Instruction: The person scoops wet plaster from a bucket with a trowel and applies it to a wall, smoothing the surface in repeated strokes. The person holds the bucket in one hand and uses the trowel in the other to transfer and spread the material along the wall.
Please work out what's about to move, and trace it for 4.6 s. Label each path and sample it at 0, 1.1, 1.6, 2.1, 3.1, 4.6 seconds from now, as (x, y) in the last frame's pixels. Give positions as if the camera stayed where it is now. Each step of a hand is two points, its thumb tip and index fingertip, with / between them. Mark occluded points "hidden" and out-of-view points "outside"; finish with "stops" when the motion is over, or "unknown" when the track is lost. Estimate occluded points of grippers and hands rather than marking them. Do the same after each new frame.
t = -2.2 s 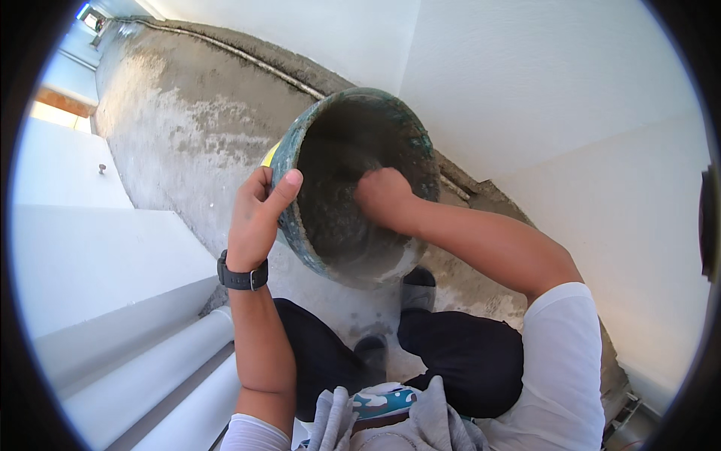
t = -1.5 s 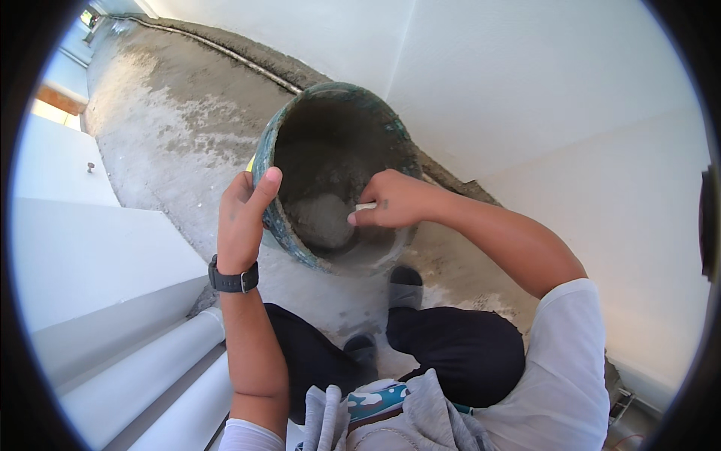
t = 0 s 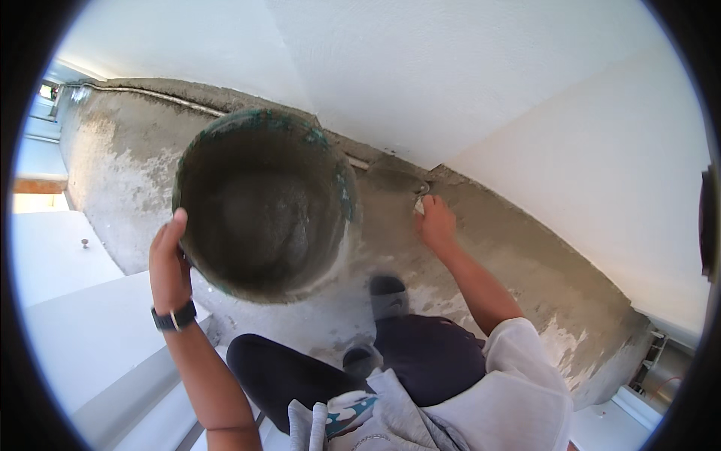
green plaster bucket: (266, 205) (193, 167) (179, 152) (192, 153) (195, 155) (189, 149)
metal trowel with pale handle: (408, 186) (274, 149) (232, 154) (217, 193) (355, 165) (213, 182)
left hand: (176, 212)/(190, 215) (155, 121)/(171, 146) (160, 129)/(163, 155) (151, 142)/(161, 158) (134, 152)/(153, 160) (145, 139)/(155, 154)
right hand: (418, 214)/(425, 205) (302, 172)/(320, 158) (247, 165)/(253, 160) (218, 191)/(236, 189) (363, 189)/(370, 177) (215, 174)/(239, 172)

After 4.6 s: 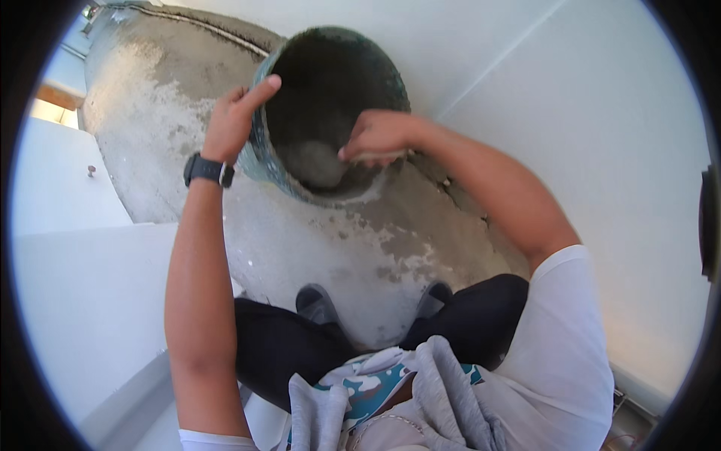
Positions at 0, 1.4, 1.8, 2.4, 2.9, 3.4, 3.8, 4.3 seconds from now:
green plaster bucket: (327, 117) (329, 120) (322, 119) (317, 119) (320, 119) (320, 119) (326, 121) (312, 120)
metal trowel with pale handle: (333, 161) (455, 199) (457, 205) (484, 198) (477, 198) (455, 165) (457, 172) (464, 196)
left hand: (274, 80)/(267, 103) (254, 70)/(263, 80) (243, 75)/(256, 80) (236, 69)/(250, 76) (240, 67)/(253, 75) (241, 69)/(253, 75) (250, 66)/(261, 72) (232, 69)/(247, 75)
right hand: (343, 155)/(365, 161) (453, 218)/(464, 213) (454, 224)/(464, 219) (475, 219)/(485, 218) (468, 216)/(477, 214) (444, 194)/(453, 189) (449, 199)/(458, 193) (455, 213)/(465, 206)

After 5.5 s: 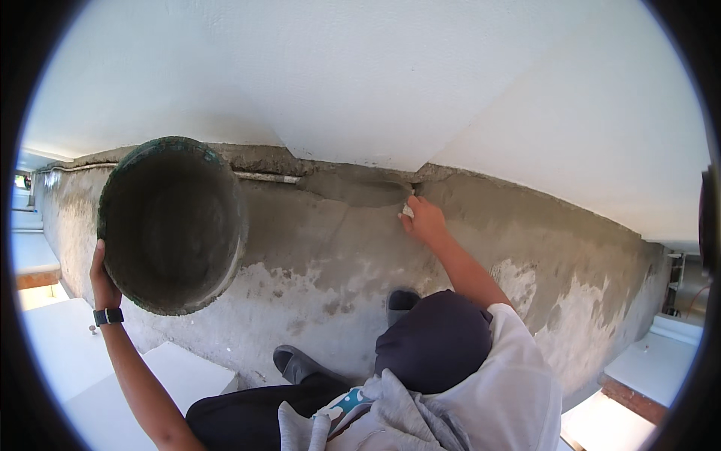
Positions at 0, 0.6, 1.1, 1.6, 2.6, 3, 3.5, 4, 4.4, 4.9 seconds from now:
metal trowel with pale handle: (394, 193) (394, 194) (386, 193) (373, 191) (335, 190) (325, 190) (307, 186) (302, 187) (311, 187) (359, 197)
right hand: (401, 217)/(410, 207) (399, 213)/(407, 205) (393, 213)/(402, 204) (384, 214)/(394, 205) (350, 210)/(362, 202) (337, 208)/(347, 199) (315, 206)/(326, 197) (311, 207)/(321, 197) (317, 209)/(326, 199) (372, 227)/(385, 215)

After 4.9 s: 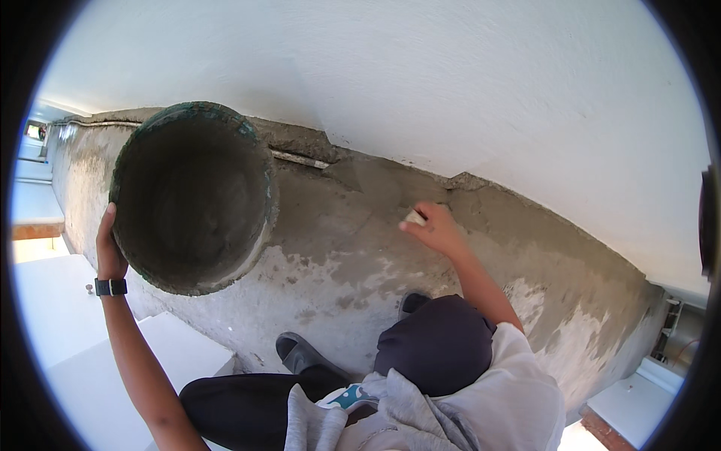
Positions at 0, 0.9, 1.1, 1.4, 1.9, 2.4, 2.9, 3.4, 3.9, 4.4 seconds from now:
green plaster bucket: (194, 198) (190, 197) (190, 197) (189, 196) (200, 199) (201, 206) (195, 207) (205, 201) (208, 192) (204, 193)
metal trowel with pale handle: (390, 194) (431, 205) (414, 222) (446, 213) (451, 234) (248, 179) (222, 248) (348, 189) (472, 197) (477, 205)
left hand: (108, 206)/(128, 194) (106, 205)/(128, 194) (105, 205)/(128, 194) (105, 205)/(127, 194) (114, 205)/(133, 196) (144, 194)/(153, 211) (143, 192)/(153, 211) (133, 188)/(150, 195) (121, 192)/(140, 186) (116, 196)/(135, 189)
right hand: (399, 226)/(413, 216) (443, 227)/(450, 237) (433, 236)/(441, 245) (453, 236)/(461, 246) (464, 252)/(469, 254) (264, 191)/(270, 184) (234, 245)/(248, 227) (382, 193)/(414, 184) (481, 219)/(488, 209) (484, 227)/(493, 230)

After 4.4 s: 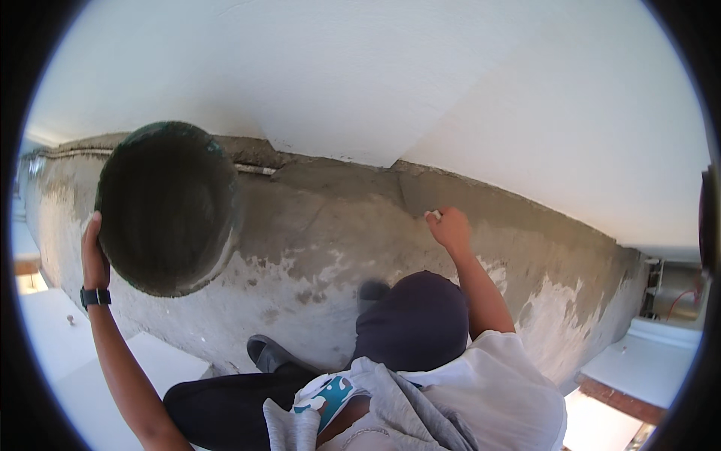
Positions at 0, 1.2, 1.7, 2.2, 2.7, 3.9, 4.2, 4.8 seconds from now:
green plaster bucket: (169, 209) (156, 213) (160, 212) (158, 210) (156, 211) (149, 208) (140, 188) (130, 195)
metal trowel with pale handle: (418, 196) (457, 204) (401, 197) (444, 209) (350, 195) (260, 156) (198, 149) (438, 214)
left hand: (93, 215)/(109, 209) (83, 227)/(99, 217) (86, 226)/(102, 215) (85, 229)/(101, 218) (85, 231)/(101, 220) (90, 215)/(108, 219) (98, 162)/(115, 171) (75, 168)/(94, 173)
right hand: (427, 215)/(437, 218) (462, 215)/(462, 229) (407, 216)/(413, 230) (442, 219)/(442, 230) (353, 213)/(362, 225) (275, 174)/(296, 170) (220, 176)/(256, 161) (422, 237)/(441, 244)

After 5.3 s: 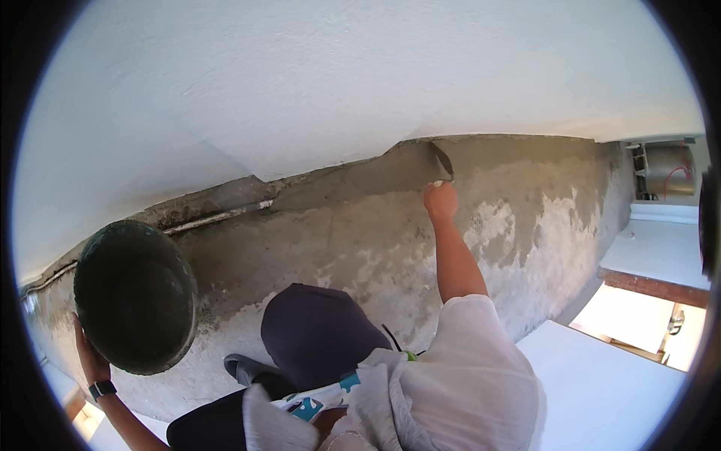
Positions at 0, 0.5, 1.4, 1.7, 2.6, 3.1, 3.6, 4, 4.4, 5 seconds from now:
metal trowel with pale handle: (442, 167) (406, 177) (445, 176) (431, 173) (393, 182) (403, 185) (369, 186) (367, 186) (400, 187) (375, 197)
left hand: (75, 313)/(96, 306) (69, 307)/(88, 297) stops
right hand: (431, 184)/(439, 187) (402, 198)/(413, 198) (429, 195)/(436, 199) (437, 190)/(450, 193) (396, 208)/(413, 205) (389, 210)/(401, 212) (359, 215)/(367, 215) (355, 218)/(364, 217) (387, 217)/(400, 214) (358, 220)/(371, 225)

